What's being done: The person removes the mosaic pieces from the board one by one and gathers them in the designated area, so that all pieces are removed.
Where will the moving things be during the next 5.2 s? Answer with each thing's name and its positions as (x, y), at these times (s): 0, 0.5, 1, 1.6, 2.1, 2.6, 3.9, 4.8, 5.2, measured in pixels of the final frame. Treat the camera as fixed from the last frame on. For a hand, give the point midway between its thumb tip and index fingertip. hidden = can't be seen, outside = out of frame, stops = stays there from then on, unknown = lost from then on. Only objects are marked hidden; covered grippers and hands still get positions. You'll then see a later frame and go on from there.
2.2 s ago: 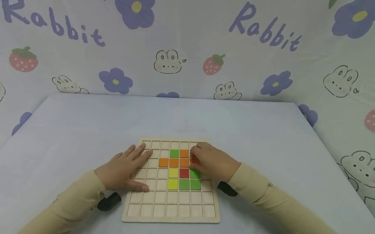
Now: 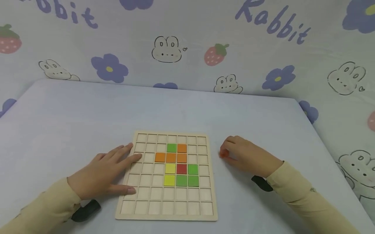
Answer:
green square tile: (193, 170) (193, 170) (193, 169) (191, 171) (193, 171) (203, 160) (238, 155) stops
right hand: (224, 154) (200, 163) (195, 165) (194, 167) (193, 169) (203, 159) (238, 157) (194, 177) (195, 175)

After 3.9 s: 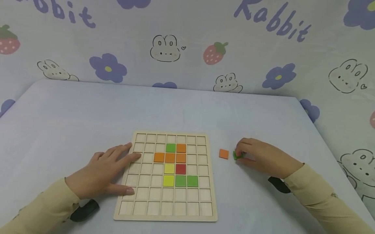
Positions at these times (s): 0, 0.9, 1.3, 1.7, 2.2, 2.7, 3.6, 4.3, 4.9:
green square tile: (192, 181) (192, 180) (192, 180) (191, 183) (192, 183) (198, 178) (249, 151) (248, 154) (249, 155)
right hand: (238, 156) (193, 177) (194, 175) (194, 179) (194, 178) (200, 175) (248, 152) (249, 154) (247, 151)

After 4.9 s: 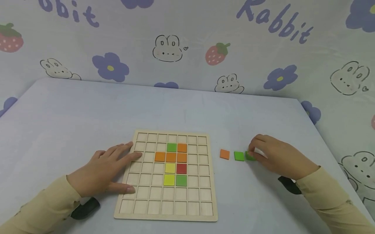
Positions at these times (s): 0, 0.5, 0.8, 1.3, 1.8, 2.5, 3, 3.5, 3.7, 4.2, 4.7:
orange square tile: (182, 148) (182, 148) (182, 148) (182, 148) (182, 148) (182, 150) (185, 148) (194, 150) (208, 147) (251, 147) (264, 156)
right hand: (249, 152) (216, 153) (198, 149) (186, 146) (185, 146) (186, 149) (187, 148) (196, 149) (210, 147) (249, 148) (262, 156)

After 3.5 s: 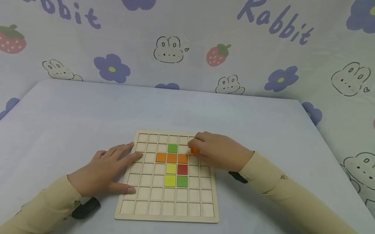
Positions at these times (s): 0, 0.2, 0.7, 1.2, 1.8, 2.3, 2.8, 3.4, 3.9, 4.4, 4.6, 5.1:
orange square tile: (195, 150) (209, 148) (252, 148) (265, 156) stops
green square tile: (173, 148) (173, 148) (173, 148) (173, 148) (173, 148) (173, 148) (173, 148) (171, 150) (172, 151) (187, 145) (203, 149) (227, 166)
right hand: (196, 150) (211, 148) (250, 149) (263, 157) (258, 154) (219, 154) (182, 144) (175, 147) (177, 149) (190, 145) (207, 152) (230, 165)

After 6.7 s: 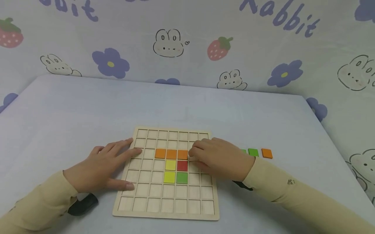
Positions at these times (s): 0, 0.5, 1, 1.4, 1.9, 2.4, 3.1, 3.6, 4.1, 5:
orange square tile: (182, 155) (182, 155) (182, 157) (186, 157) (208, 152) (243, 159) (244, 166) stops
right hand: (197, 157) (187, 151) (188, 157) (191, 154) (207, 149) (238, 157) (239, 163) (236, 160) (198, 163) (184, 164)

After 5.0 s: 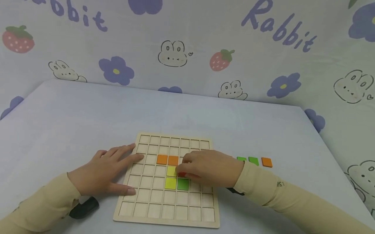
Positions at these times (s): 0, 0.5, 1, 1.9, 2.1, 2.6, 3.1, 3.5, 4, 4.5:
red square tile: (182, 174) (184, 175) (194, 170) (234, 189) (233, 190) (231, 189) hidden hidden hidden hidden
right hand: (186, 170) (187, 172) (198, 167) (239, 187) (237, 189) (231, 187) (200, 184) (189, 180) (189, 183) (194, 181)

